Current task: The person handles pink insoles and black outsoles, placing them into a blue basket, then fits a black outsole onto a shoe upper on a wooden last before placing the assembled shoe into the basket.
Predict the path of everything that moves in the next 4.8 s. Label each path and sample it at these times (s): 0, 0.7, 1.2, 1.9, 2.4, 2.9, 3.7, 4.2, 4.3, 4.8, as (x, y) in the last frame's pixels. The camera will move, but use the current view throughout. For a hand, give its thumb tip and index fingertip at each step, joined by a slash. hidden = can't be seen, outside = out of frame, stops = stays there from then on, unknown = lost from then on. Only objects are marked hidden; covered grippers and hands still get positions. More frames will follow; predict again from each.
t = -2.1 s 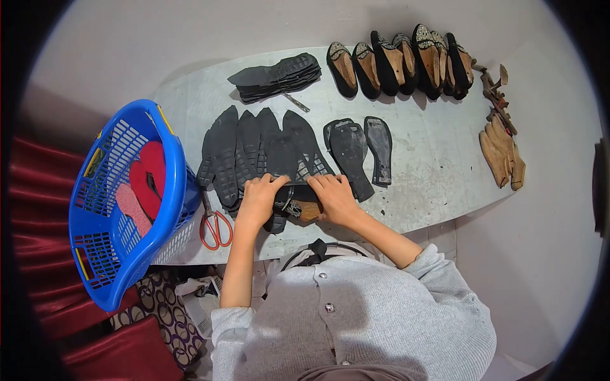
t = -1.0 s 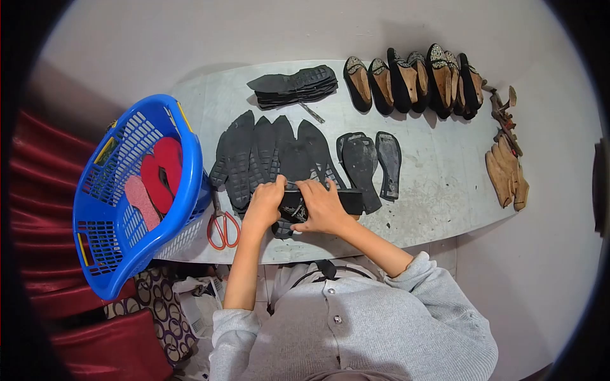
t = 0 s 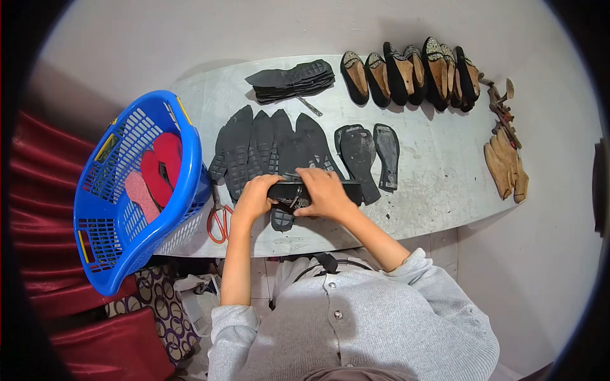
black patterned loafer on wooden last, with outsole: (305, 194) (311, 197) (312, 198) (309, 200) (306, 199) (302, 197) (208, 227) (83, 217) (98, 219) (126, 235)
left hand: (275, 199)/(282, 180) (276, 201)/(287, 181) (277, 201)/(288, 180) (276, 201)/(285, 181) (274, 200)/(285, 181) (272, 200)/(273, 182) (179, 233)/(150, 197) (66, 196)/(68, 185) (83, 197)/(85, 186) (114, 215)/(118, 207)
right hand: (298, 209)/(301, 171) (318, 214)/(323, 180) (345, 212)/(349, 182) (336, 219)/(330, 180) (322, 217)/(311, 178) (322, 220)/(310, 182) (255, 265)/(216, 190) (85, 241)/(90, 197) (95, 243)/(104, 204) (112, 247)/(128, 225)

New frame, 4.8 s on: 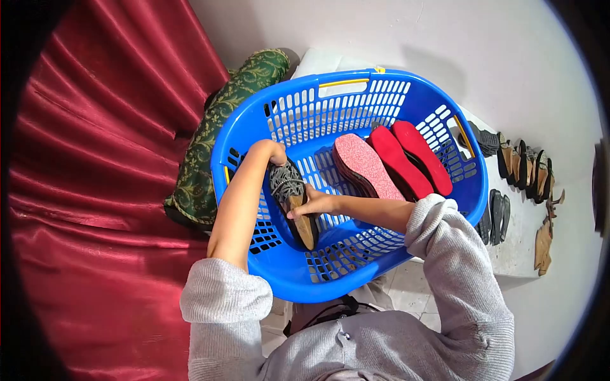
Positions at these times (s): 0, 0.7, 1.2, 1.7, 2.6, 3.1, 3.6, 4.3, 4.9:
black patterned loafer on wooden last, with outsole: (294, 203) (293, 207) (299, 208) (307, 196) stops
left hand: (278, 167)/(278, 158) (280, 177)/(277, 164) (293, 171)/(295, 149) (472, 245)/(489, 217) (525, 250)/(537, 233) (533, 202)/(543, 185) (529, 190)/(537, 175) (537, 183)/(539, 171) (524, 204)/(532, 198)
right hand: (290, 217)/(299, 191) (281, 215)/(292, 207) (307, 210)/(315, 196) (483, 245)/(492, 226) (527, 250)/(537, 236) (536, 202)/(545, 189) (543, 186)/(547, 181) (547, 188)/(547, 187) (543, 186)/(543, 185)

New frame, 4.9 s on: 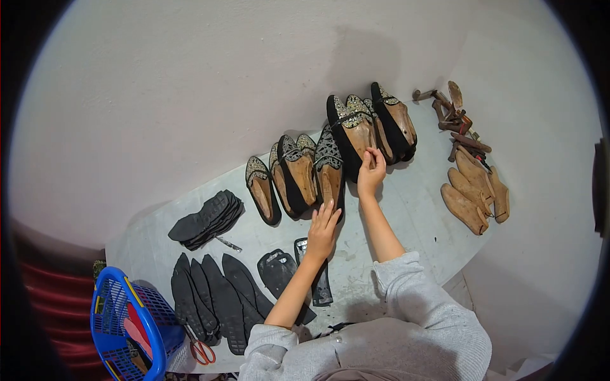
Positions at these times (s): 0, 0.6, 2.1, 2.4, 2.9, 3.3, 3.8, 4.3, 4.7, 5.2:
black loafer with grey patterned toe on wooden last: (329, 171) (328, 171) (299, 289) (295, 303) (261, 323) (241, 329) (247, 330) (250, 328) stops
black loafer with gold glitter toe on wooden last: (353, 136) (355, 177) stops
left hand: (335, 228)/(340, 211) (320, 195)/(297, 173) (322, 315)/(303, 303) (312, 332)/(299, 318) (201, 327)/(189, 325) (182, 328)/(181, 322) (215, 320)/(202, 305) (213, 321)/(205, 313) (212, 318)/(211, 313) (215, 310)/(209, 305)
right hand: (368, 154)/(369, 150) (327, 205)/(338, 182) (299, 304)/(315, 268) (300, 309)/(302, 280) (271, 336)/(273, 304) (251, 343)/(256, 313) (255, 342)/(260, 316) (256, 340)/(265, 312) (257, 339)/(265, 310) unknown

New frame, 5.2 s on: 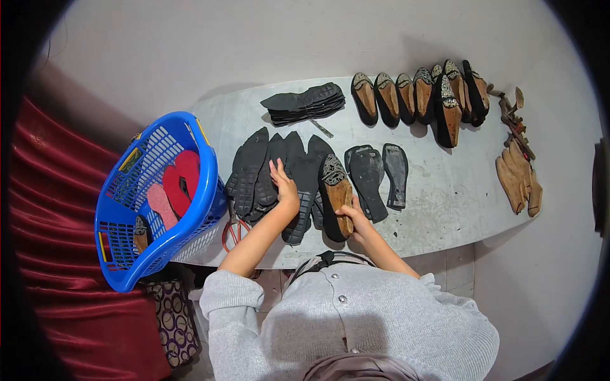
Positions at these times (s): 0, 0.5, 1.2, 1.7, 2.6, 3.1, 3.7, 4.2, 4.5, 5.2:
black loafer with grey patterned toe on wooden last: (335, 197) (336, 196) (339, 183) (320, 180) (318, 182) (318, 184) (317, 183) (308, 185) (303, 195) (320, 193)
black pointed rubber outsole: (274, 167) (279, 160) (290, 169) stops
black pointed rubber outsole: (302, 198) (302, 198) (312, 182) (308, 183) (305, 179) (302, 180) (296, 175) (309, 170) (304, 151) (285, 151)
left hand: (282, 186)/(276, 180) (280, 171)/(275, 172) (308, 215)/(299, 196) (306, 211)/(304, 199) (299, 210)/(303, 206) (300, 210)/(303, 205) (307, 210)/(306, 203) (294, 209)/(303, 198) (281, 231)/(293, 206) (286, 197)/(282, 185)

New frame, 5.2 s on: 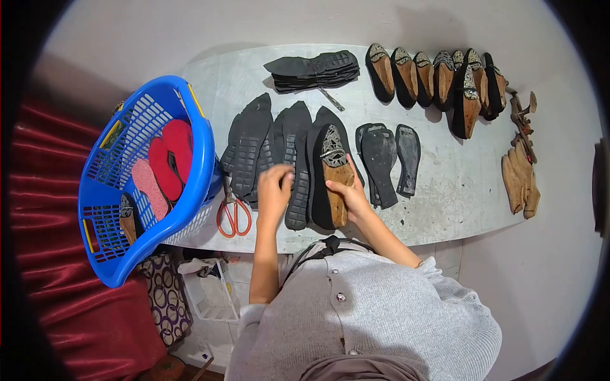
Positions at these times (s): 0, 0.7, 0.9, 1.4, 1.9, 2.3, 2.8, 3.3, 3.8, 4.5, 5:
black loafer with grey patterned toe on wooden last: (332, 176) (343, 166) (349, 164) (364, 162) (337, 164) (315, 164) (305, 164) (301, 167) (314, 173) (316, 179) (297, 188)
black pointed rubber outsole: (295, 143) (290, 140) (276, 139) (310, 165) (307, 164) (302, 168) (289, 160) (285, 160) (301, 169) stops
left hand: (293, 178)/(288, 164) (282, 149)/(276, 144) (276, 152)/(270, 138) (312, 182)/(311, 153) (313, 184)/(309, 156) (302, 170)/(309, 156) (289, 170)/(305, 161) (281, 183)/(305, 163) (311, 194)/(313, 166) (320, 157)/(309, 136) (292, 167)/(281, 146)
right hand: (328, 183)/(348, 154) (342, 180)/(358, 146) (348, 175)/(364, 142) (368, 167)/(363, 156) (340, 177)/(351, 141) (316, 174)/(325, 139) (309, 190)/(315, 148) (303, 189)/(313, 155) (295, 133)/(291, 121) (298, 138)/(292, 122) (308, 203)/(302, 177)

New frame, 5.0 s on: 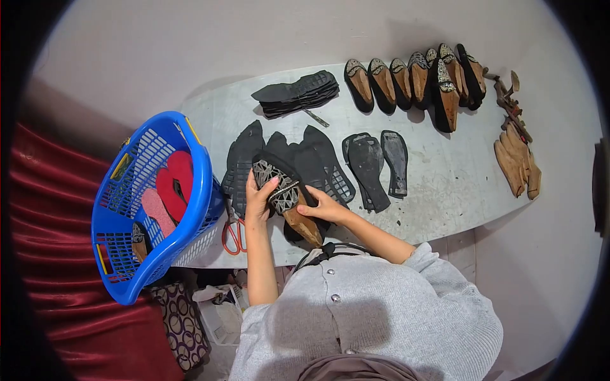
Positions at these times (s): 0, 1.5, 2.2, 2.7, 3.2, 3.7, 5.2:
black loafer with grey patterned toe on wooden last: (287, 198) (305, 210) (305, 209) (302, 210) (300, 211) (294, 212) (300, 216)
black pointed rubber outsole: (291, 181) (304, 190) (303, 189) (301, 191) (298, 193) (289, 194) (294, 199)
left hand: (279, 180)/(269, 162) (274, 220)/(268, 197) (274, 219)/(267, 196) (274, 220)/(267, 196) (274, 220)/(268, 197) (273, 220)/(267, 198) (275, 224)/(266, 204)
right hand: (297, 209)/(292, 190) (348, 216)/(340, 178) (341, 220)/(337, 180) (344, 217)/(332, 176) (337, 222)/(321, 186) (323, 227)/(298, 189) (339, 223)/(317, 190)

